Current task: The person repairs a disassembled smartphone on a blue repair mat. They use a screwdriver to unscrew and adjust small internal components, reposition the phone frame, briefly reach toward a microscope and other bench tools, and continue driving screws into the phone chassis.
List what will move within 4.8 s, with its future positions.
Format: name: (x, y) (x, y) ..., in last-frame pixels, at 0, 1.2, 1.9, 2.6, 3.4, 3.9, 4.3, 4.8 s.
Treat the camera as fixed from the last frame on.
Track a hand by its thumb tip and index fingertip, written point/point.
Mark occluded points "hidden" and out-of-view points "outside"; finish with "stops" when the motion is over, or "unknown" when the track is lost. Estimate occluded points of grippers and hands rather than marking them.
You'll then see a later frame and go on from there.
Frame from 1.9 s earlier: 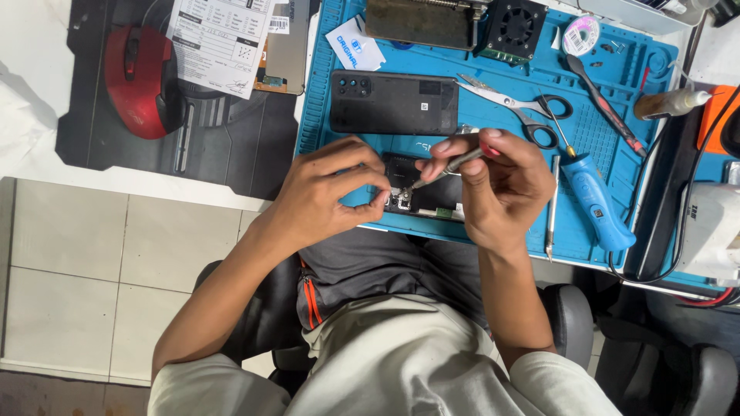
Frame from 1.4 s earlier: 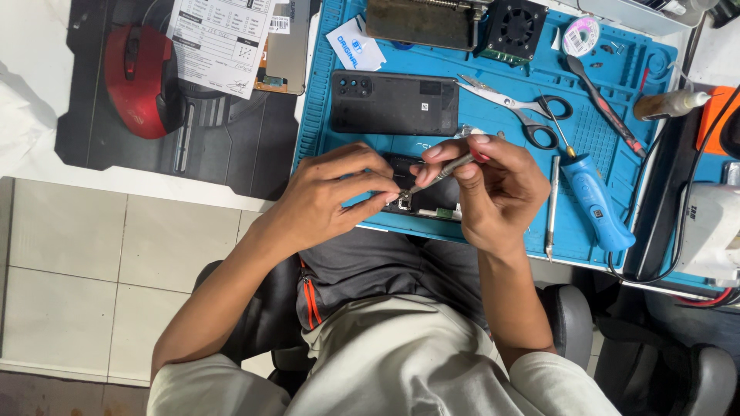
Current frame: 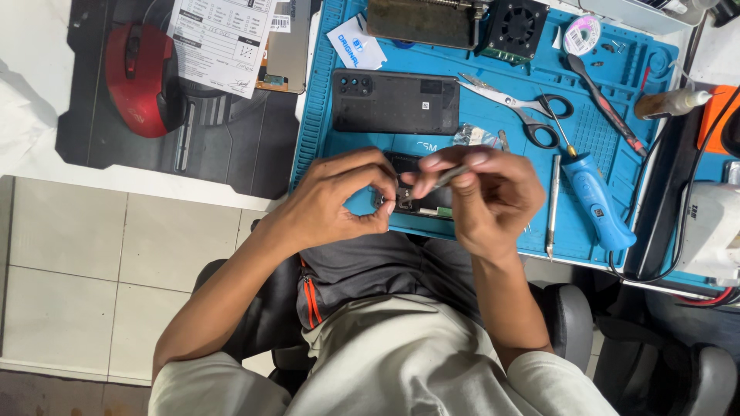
metal precision screwdriver with red cap: (445, 178) (431, 177) (450, 176) (429, 193) (415, 173) (409, 184) stops
left hand: (392, 208)/(385, 195) (389, 196)/(381, 186) (399, 198)/(390, 188) (382, 206)/(379, 196) (369, 160)/(366, 152) (371, 163)/(369, 152) (377, 175)/(374, 165) (383, 191)/(384, 174)
right hand: (466, 175)/(474, 154) (437, 168)/(449, 157) (460, 174)/(488, 149) (417, 195)/(425, 187) (410, 180)/(408, 162) (398, 206)/(400, 188) (391, 205)/(399, 177) (399, 192)/(412, 164)

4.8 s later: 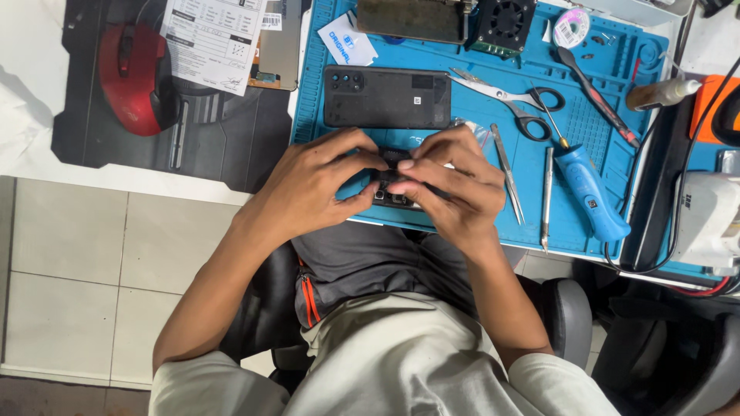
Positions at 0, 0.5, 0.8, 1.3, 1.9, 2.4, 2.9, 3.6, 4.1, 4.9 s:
metal precision screwdriver with red cap: (400, 177) (433, 165) (433, 169) (452, 172) (466, 173) (466, 174) (448, 177) (421, 183) (422, 185) (461, 172)
left hand: (377, 187)/(378, 170) (389, 194)/(388, 183) (390, 194)/(391, 186) (391, 187)/(388, 180) (396, 195)/(393, 188) (397, 197)/(391, 190) (394, 197)/(393, 186) (377, 174)/(376, 160) (382, 174)/(382, 160) (408, 210)/(410, 196)
right hand: (392, 187)/(404, 158) (442, 161)/(466, 128) (443, 163)/(463, 132) (472, 166)/(496, 137) (484, 176)/(518, 146) (484, 178)/(524, 147) (443, 174)/(470, 154) (411, 194)/(421, 166) (410, 204)/(417, 184) (473, 160)/(496, 136)

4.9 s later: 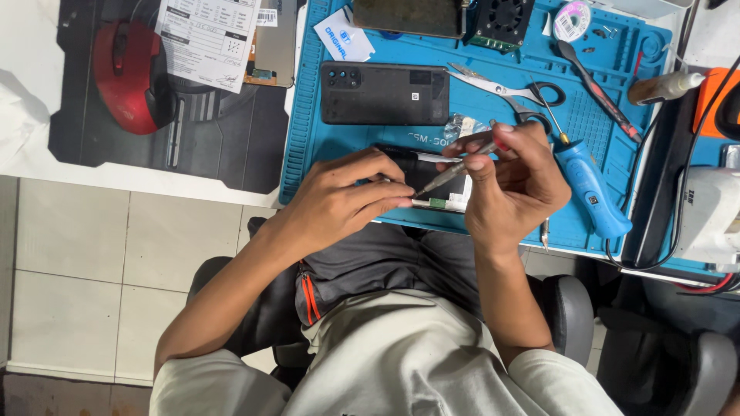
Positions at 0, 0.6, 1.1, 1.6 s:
metal precision screwdriver with red cap: (459, 168) (480, 171) (470, 181) (398, 173)
left hand: (406, 207)/(408, 193) (402, 197)/(400, 188) (399, 197)/(396, 190) (352, 169)/(359, 160)
right hand: (471, 156)/(494, 131) (507, 169)/(544, 142) (482, 190)/(521, 164) (383, 185)/(388, 161)

